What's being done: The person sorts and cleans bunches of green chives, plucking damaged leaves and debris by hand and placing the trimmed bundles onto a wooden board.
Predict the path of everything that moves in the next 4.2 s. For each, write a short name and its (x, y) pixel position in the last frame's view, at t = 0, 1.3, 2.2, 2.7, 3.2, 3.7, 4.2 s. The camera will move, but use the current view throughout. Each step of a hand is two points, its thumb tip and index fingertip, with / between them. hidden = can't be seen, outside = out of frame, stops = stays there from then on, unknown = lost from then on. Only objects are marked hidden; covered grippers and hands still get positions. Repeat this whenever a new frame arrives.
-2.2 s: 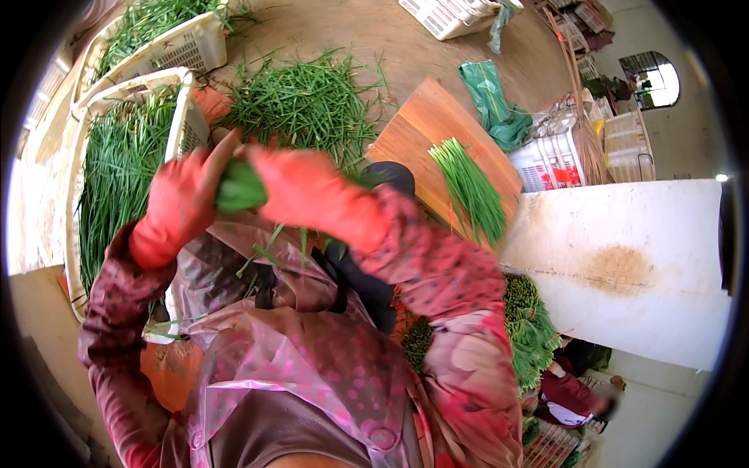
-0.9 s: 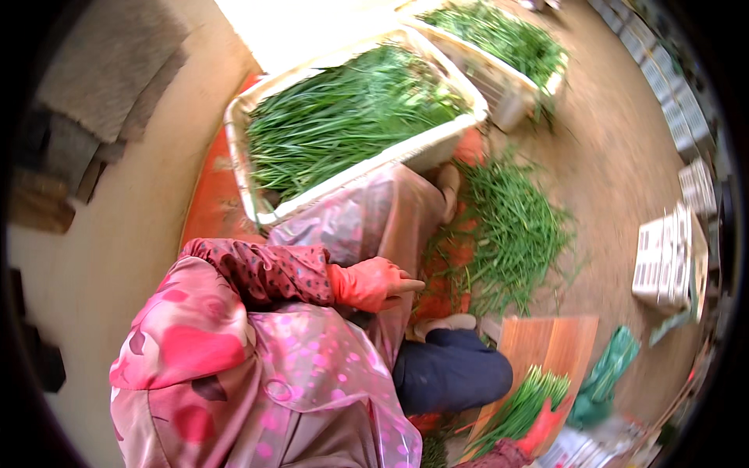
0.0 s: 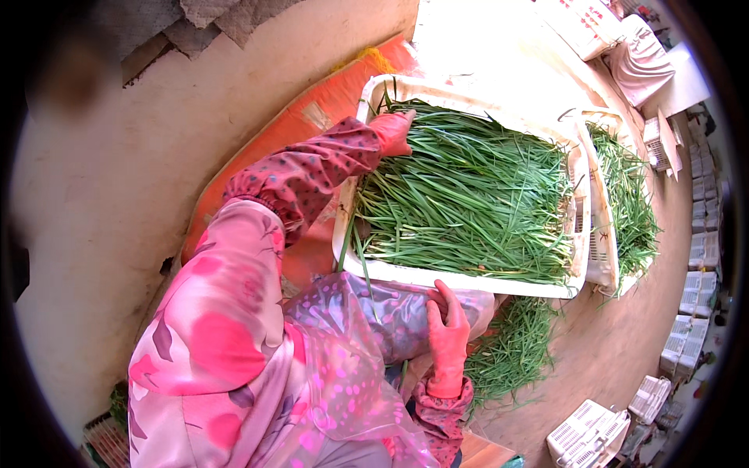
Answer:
large bunch of green chives: hidden (458, 140) (468, 168) (471, 191) (476, 195) (469, 202) (476, 203)
left hand: (407, 150)/(410, 113) (433, 156)/(424, 144) (446, 183)/(435, 162) (432, 177)/(426, 162) (439, 241)/(441, 221) (436, 189)/(424, 211) (449, 222)/(453, 240)
right hand: (431, 305)/(440, 283) (451, 231)/(443, 227) (453, 190)/(440, 189) (453, 204)/(442, 202) (450, 218)/(442, 216) (462, 218)/(449, 209) (461, 227)/(450, 222)

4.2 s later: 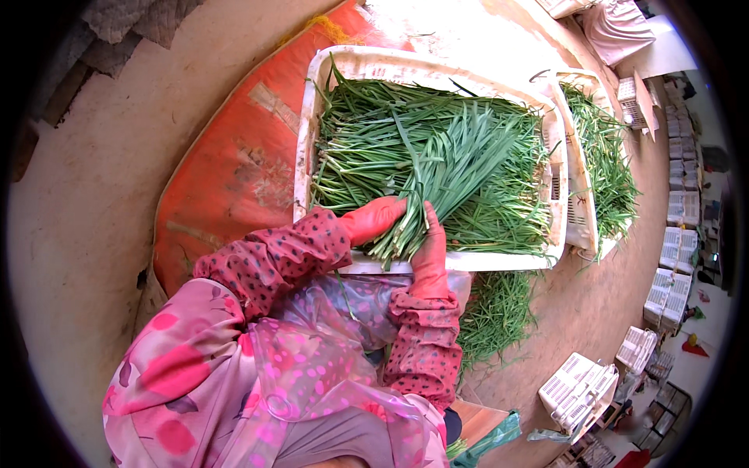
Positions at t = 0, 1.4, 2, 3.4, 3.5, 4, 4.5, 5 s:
large bunch of green chives: (442, 178) (419, 183) (560, 260) (436, 346) (440, 341) (449, 327) (448, 341) (488, 366)
left hand: (413, 204)/(421, 219) (390, 180)/(393, 203) (492, 326)/(508, 268) (425, 347)/(438, 344) (430, 338)/(438, 338) (432, 325)/(434, 323) (445, 350)/(416, 350) (478, 347)/(480, 344)
right hand: (428, 205)/(416, 199) (416, 206)/(399, 198) (487, 319)/(494, 294) (447, 355)/(444, 340) (428, 336)/(446, 331) (444, 321)/(451, 315) (441, 335)/(440, 333) (438, 377)/(471, 369)

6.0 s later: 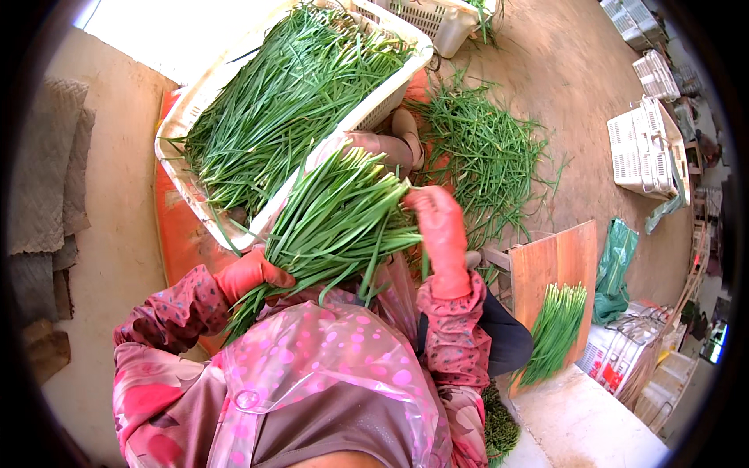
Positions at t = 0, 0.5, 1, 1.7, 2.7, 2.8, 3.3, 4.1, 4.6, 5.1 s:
large bunch of green chives: (328, 225) (326, 231) (339, 243) (336, 244) (327, 207) (324, 207) (328, 207) (326, 208) (337, 207) (348, 240)
left hand: (288, 285)/(303, 260) (296, 291)/(314, 267) (317, 270)/(335, 254) (297, 298)/(314, 285) (285, 238)/(278, 251) (286, 239)/(283, 248) (286, 246)/(281, 250) (281, 242)/(276, 245) (281, 249)/(282, 243) (290, 268)/(304, 257)
right hand: (412, 195)/(413, 195) (400, 211)/(401, 209) (522, 220)/(501, 215) (527, 255)/(529, 242) (452, 232)/(443, 227) (489, 237)/(477, 235) (444, 230)/(434, 230) (379, 272)/(387, 278) (389, 193)/(382, 179) (490, 238)/(482, 242)

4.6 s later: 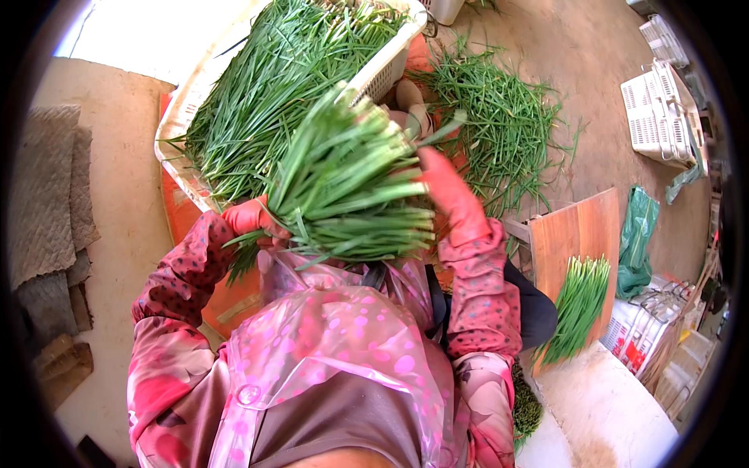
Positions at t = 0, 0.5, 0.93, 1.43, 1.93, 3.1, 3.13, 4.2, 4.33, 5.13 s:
large bunch of green chives: (342, 187) (356, 220) (360, 224) (363, 228) (364, 232) (352, 219) (351, 216) (317, 188) (317, 188) (323, 190)
left hand: (287, 234)/(288, 228) (298, 254)/(312, 241) (307, 263)/(319, 249) (312, 267)/(321, 254) (313, 270)/(320, 255) (303, 267)/(311, 258) (301, 264)/(311, 252) (281, 232)/(273, 242) stops
right hand: (394, 168)/(387, 154) (507, 211)/(499, 215) (404, 203)/(408, 195) (417, 199)/(425, 189) (451, 193)/(459, 193) (495, 171)/(495, 172) (487, 175)/(484, 174) (447, 190)/(440, 195) (442, 188)/(443, 178) (399, 201)/(397, 193)

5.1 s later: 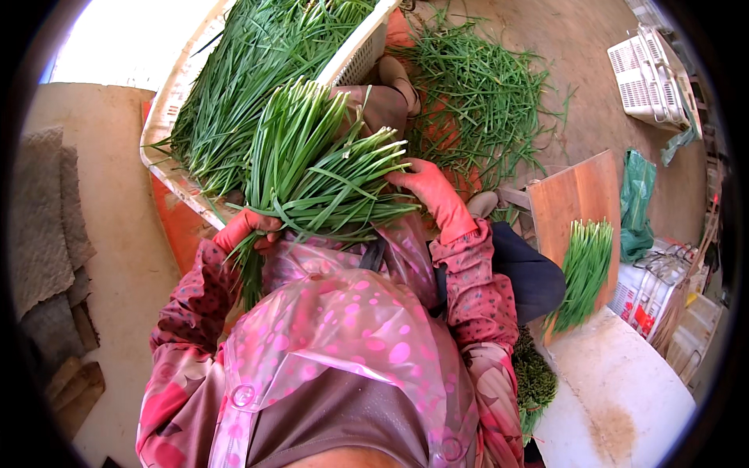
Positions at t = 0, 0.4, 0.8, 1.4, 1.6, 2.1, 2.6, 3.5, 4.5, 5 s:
large bunch of green chives: (311, 173) (311, 173) (310, 174) (311, 175) (309, 175) (311, 177) (306, 178) (306, 180) (321, 177) (378, 141)
left hand: (277, 224)/(272, 233) (275, 224)/(269, 234) (279, 225)/(272, 235) (276, 229)/(273, 235) (280, 225)/(274, 234) (271, 234)/(269, 238) (272, 241)/(273, 235) (288, 241)/(301, 210) (289, 225)/(301, 201) (302, 151)/(334, 117)
right hand: (390, 176)/(387, 169) (463, 162)/(451, 165) (405, 156)/(407, 157) (388, 177)/(388, 165) (395, 167)/(397, 162) (394, 215)/(402, 196) (370, 142)/(385, 138) (403, 121)/(404, 105) (475, 155)/(477, 163) (436, 124)/(412, 117)

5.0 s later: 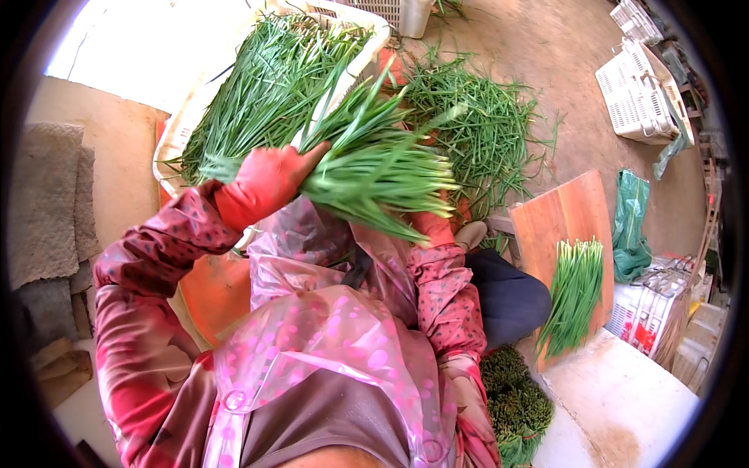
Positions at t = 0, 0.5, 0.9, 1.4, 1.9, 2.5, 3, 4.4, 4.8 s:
large bunch of green chives: (363, 166) (320, 198) (328, 206) (333, 209) (339, 208) (338, 211) (338, 207) (344, 204) (333, 178)
left hand: (297, 173)/(325, 144) (270, 234)/(293, 199) (286, 233)/(321, 211) (293, 236)/(329, 215) (296, 240)/(327, 219) (299, 238)/(334, 219) (310, 241)/(333, 226) (295, 237)/(328, 215) (273, 211)/(289, 168)
right hand: (419, 152)/(398, 147) (429, 177)/(426, 174) (436, 198)/(432, 206) (431, 183)/(428, 191) (452, 178)/(446, 182) (470, 167)/(460, 171) (437, 143)/(443, 142) (409, 192)/(404, 194) (421, 145)/(409, 149)

